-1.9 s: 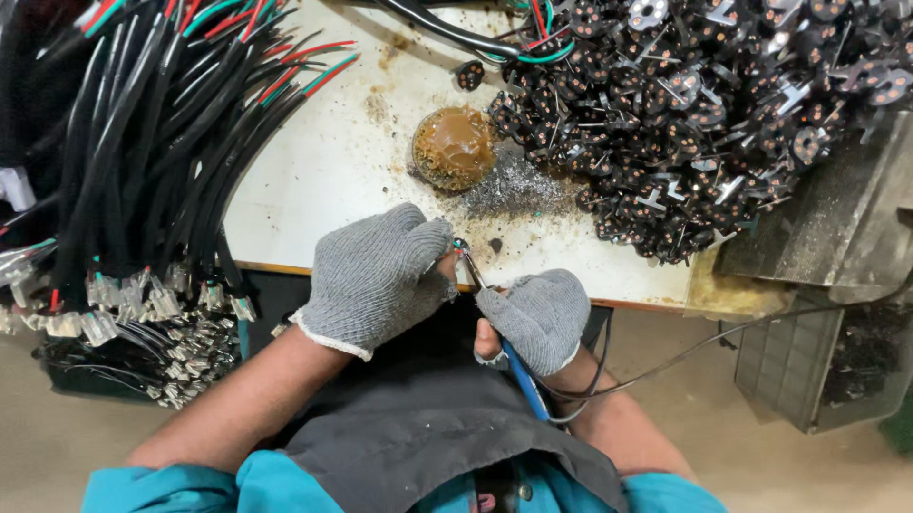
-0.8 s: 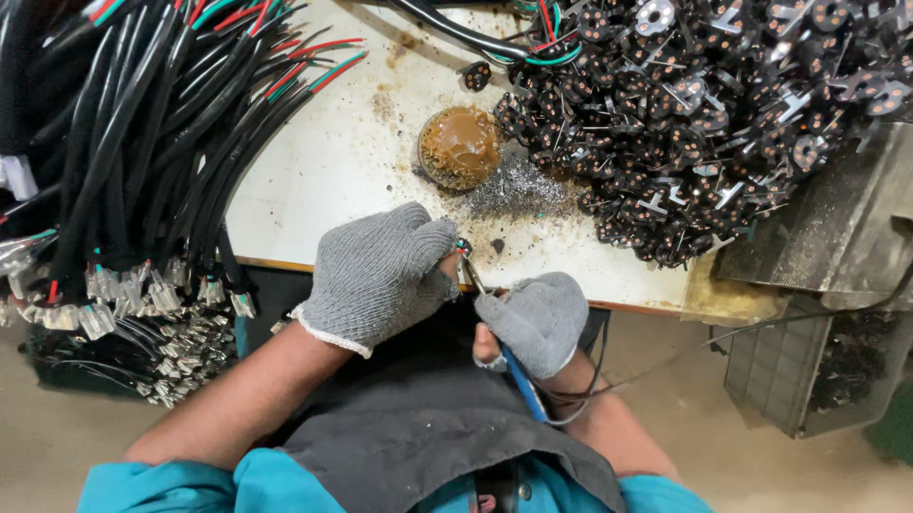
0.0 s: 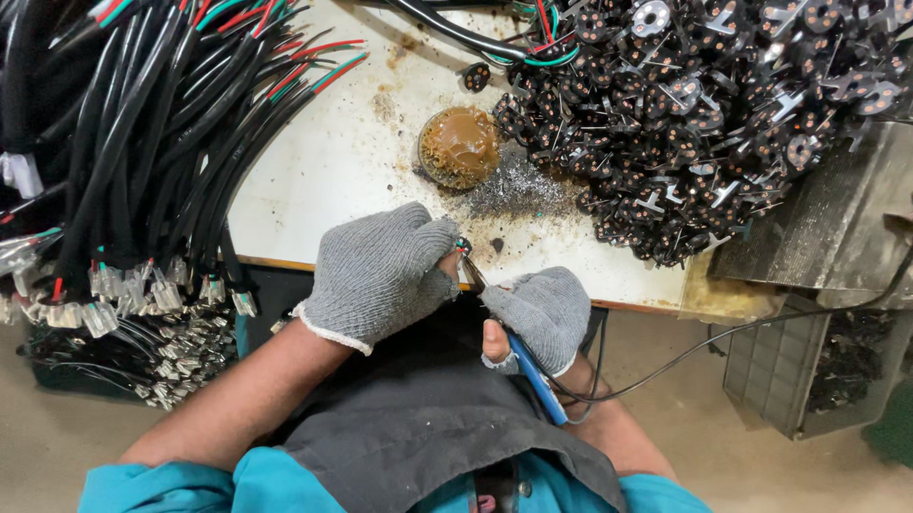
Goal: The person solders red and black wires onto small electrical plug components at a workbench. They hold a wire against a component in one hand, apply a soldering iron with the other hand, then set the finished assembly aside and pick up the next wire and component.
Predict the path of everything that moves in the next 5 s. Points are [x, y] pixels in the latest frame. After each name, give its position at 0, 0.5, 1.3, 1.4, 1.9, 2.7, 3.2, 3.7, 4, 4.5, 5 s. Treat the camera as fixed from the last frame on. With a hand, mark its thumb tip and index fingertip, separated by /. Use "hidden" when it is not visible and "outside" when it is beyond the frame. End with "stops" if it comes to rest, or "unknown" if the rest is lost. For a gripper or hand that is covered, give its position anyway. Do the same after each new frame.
blue-handled soldering iron: [521, 353] [656, 287] [538, 312] [537, 311] [522, 309] [520, 279] [527, 291] [496, 318] [525, 307] [549, 284] [551, 285]
black cable with round plug attached: [459, 247] [460, 254] [453, 265] [453, 264] [454, 261] [448, 259] [461, 263] stops
small round black plug component: hidden hidden [517, 293] [518, 292] [499, 277] [470, 254] [484, 256] [483, 253] [487, 254] [488, 263] [490, 261]
left hand: [456, 257]/[445, 250] [455, 259]/[440, 253] [445, 271]/[431, 264] [447, 270]/[431, 265] [444, 271]/[431, 264] [438, 265]/[424, 258] [450, 273]/[439, 264] stops
right hand: [486, 321]/[487, 297] [623, 253]/[671, 228] [496, 290]/[505, 274] [497, 286]/[504, 270] [482, 271]/[492, 261] [479, 260]/[483, 246] [486, 265]/[497, 252] [480, 288]/[471, 287] [483, 271]/[488, 262] [485, 271]/[494, 250] [489, 266]/[514, 260]

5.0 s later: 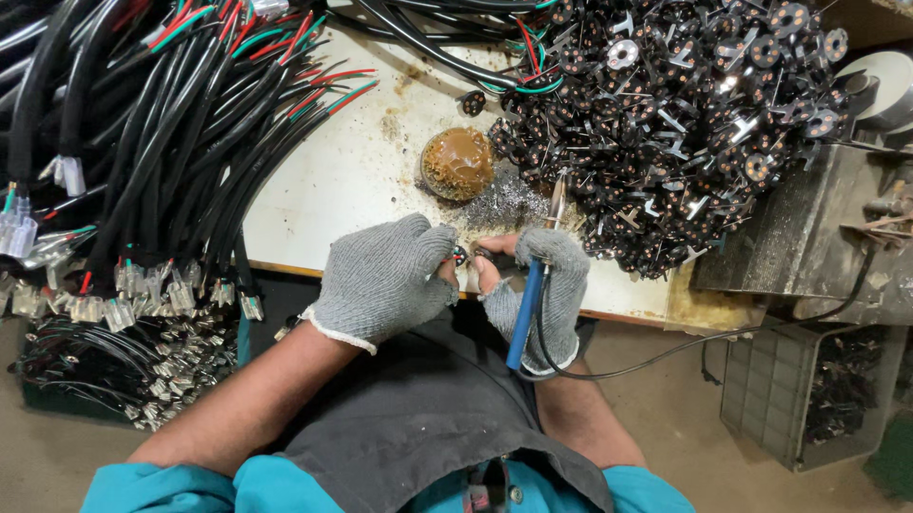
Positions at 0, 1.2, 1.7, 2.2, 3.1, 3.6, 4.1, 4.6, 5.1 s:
blue-handled soldering iron: [536, 276] [525, 286] [527, 289] [579, 286] [515, 274] [508, 278] [509, 281] [547, 293] [564, 307]
black cable with round plug attached: [456, 256] [447, 255] [446, 261] [434, 278] hidden hidden hidden hidden hidden
black cable with red and green wires: hidden hidden hidden hidden hidden [228, 198] [232, 184] [358, 297] [411, 309]
small round black plug component: [482, 254] [481, 259] [482, 264] [489, 256] [472, 247] [465, 248] stops
left hand: [449, 263]/[438, 256] [448, 268]/[438, 254] [449, 272]/[441, 252] [411, 294]/[417, 272] [322, 201]/[305, 209] [233, 212]/[196, 200] [230, 208]/[203, 194] [365, 313]/[357, 293] [390, 331]/[389, 308]
right hand: [480, 259]/[504, 253] [459, 280]/[480, 241] [464, 286]/[482, 251] [495, 277]/[565, 256] [466, 259]/[480, 237] [455, 263]/[471, 240] [454, 267]/[477, 245] [467, 298]/[518, 258] [490, 297]/[553, 270]

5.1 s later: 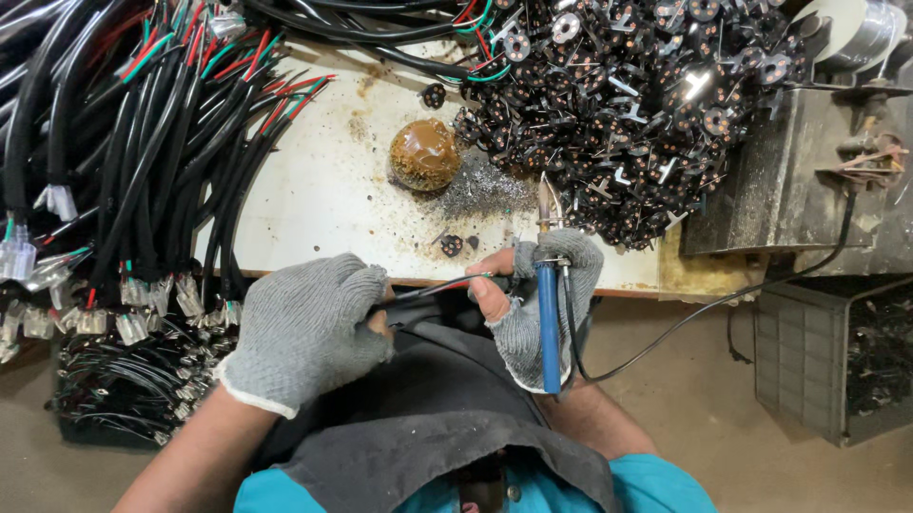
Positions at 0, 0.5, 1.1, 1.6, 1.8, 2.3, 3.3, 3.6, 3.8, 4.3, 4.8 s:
blue-handled soldering iron: [546, 282] [536, 279] [539, 257] [537, 260] [535, 259] [541, 259] [503, 260] [494, 265] [492, 266] [524, 282] [507, 308]
black cable with red and green wires: [397, 298] [427, 292] [413, 265] [419, 254] [419, 253] [426, 279] [349, 171] [345, 175] [353, 175] [412, 258] [421, 253]
left hand: [380, 321]/[376, 298] [443, 306]/[438, 284] [450, 262]/[440, 255] [452, 257]/[443, 252] [455, 260]/[443, 256] [444, 277]/[436, 268] [396, 167]/[375, 170] [392, 173]/[371, 176] [399, 169]/[373, 172] [426, 261]/[420, 255] [432, 255]/[423, 249]
right hand: [474, 280]/[532, 247] [481, 281]/[523, 246] [471, 252]/[480, 243] [469, 249]/[492, 235] [471, 254]/[511, 231] [478, 263]/[537, 230] [456, 247]/[467, 227] [450, 260]/[460, 232] [445, 263]/[456, 234] [486, 280]/[499, 241] [470, 299]/[484, 275]

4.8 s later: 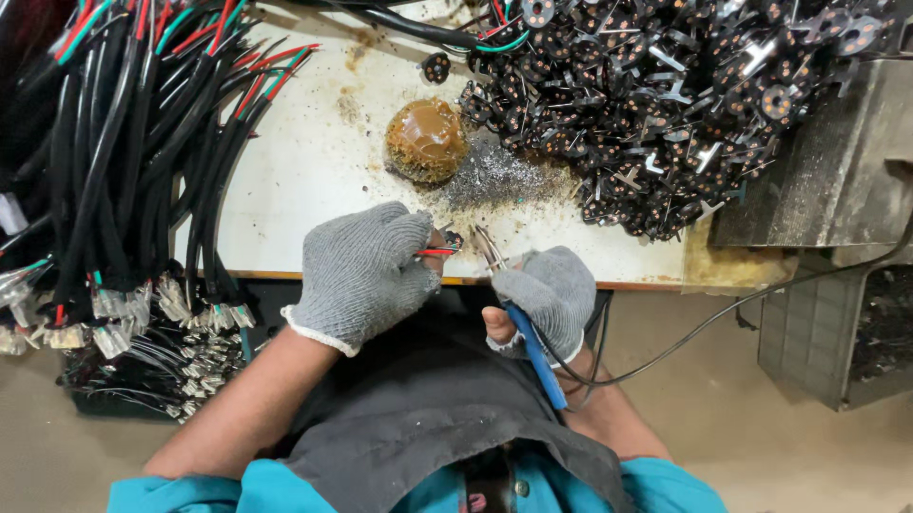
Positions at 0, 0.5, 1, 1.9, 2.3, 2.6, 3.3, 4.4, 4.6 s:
blue-handled soldering iron: [519, 318] [516, 326] [510, 335] [522, 334] [510, 338] [511, 335] [536, 275] [536, 255] [534, 263]
right hand: [478, 306]/[494, 280] [485, 306]/[486, 277] [482, 306]/[476, 285] [492, 310]/[488, 282] [491, 311]/[480, 290] [484, 307]/[478, 285] [493, 248]/[516, 228] [447, 248]/[468, 239] [449, 248]/[464, 244]

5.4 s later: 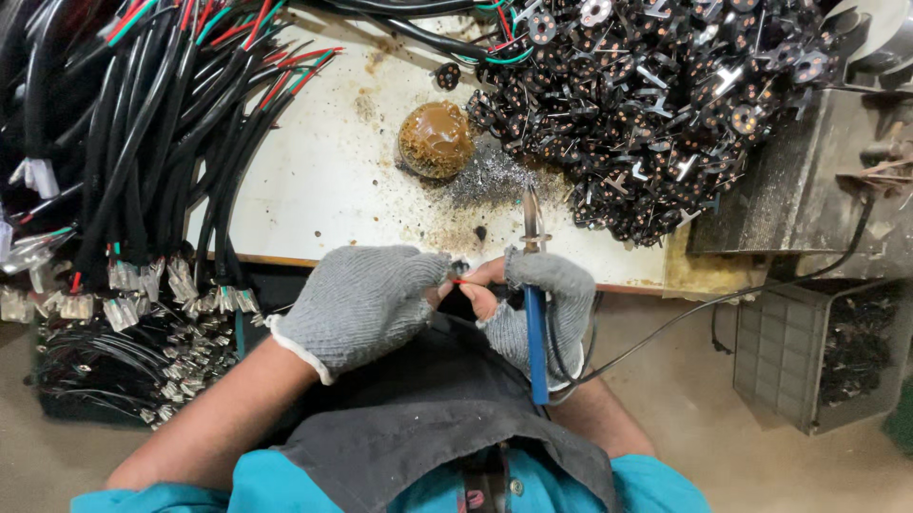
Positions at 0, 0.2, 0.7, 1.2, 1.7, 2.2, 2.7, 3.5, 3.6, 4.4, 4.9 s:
blue-handled soldering iron: [534, 299] [550, 289] [541, 291] [536, 256] [530, 252] [523, 276] [529, 279] [493, 261] [493, 261] [492, 275] [505, 315]
black cable with red and green wires: [451, 281] [449, 285] [410, 272] [352, 150] [366, 151] [387, 268] [409, 283] [412, 242] [413, 241] [425, 241] [425, 235]
small round black plug component: [458, 266] [475, 261] [446, 233] [375, 94] [384, 102] [445, 243] [462, 250] [441, 236] [441, 233] [442, 238] [439, 230]
left hand: [442, 291]/[437, 285] [448, 294]/[459, 280] [452, 283]/[438, 281] [398, 151]/[376, 155] [407, 151]/[386, 153] [425, 296]/[419, 290] [442, 314]/[430, 304] [429, 250]/[414, 242] [433, 249]/[418, 241] [432, 249]/[418, 243] [432, 241]/[418, 236]
right hand: [465, 283]/[484, 275] [472, 288]/[515, 260] [464, 285]/[485, 270] [478, 235]/[514, 226] [472, 234]/[513, 219] [452, 268]/[477, 235] [457, 262]/[479, 244] [435, 261]/[455, 222] [435, 258]/[453, 222] [437, 271]/[460, 230] [472, 295]/[478, 277]

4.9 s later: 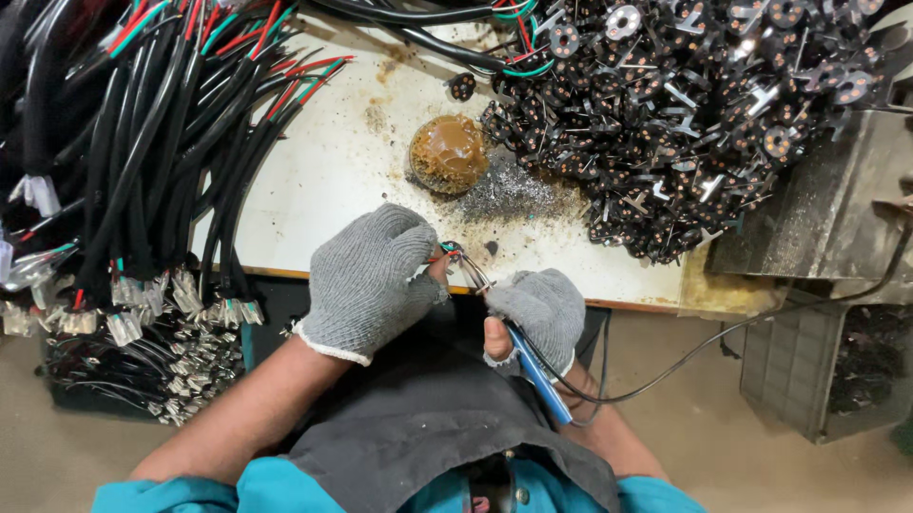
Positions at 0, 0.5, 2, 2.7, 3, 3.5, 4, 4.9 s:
blue-handled soldering iron: [516, 339] [507, 345] [520, 347] [522, 343] [554, 297] [612, 245] [609, 251] [544, 314]
small round black plug component: hidden hidden hidden hidden hidden [584, 213] [589, 227] [499, 266]
right hand: [483, 317]/[489, 298] [481, 324]/[478, 300] [487, 322]/[487, 298] [483, 307]/[498, 286] [508, 292]/[516, 270] [554, 197]/[603, 198] [561, 196]/[605, 206] [502, 268]/[518, 282]

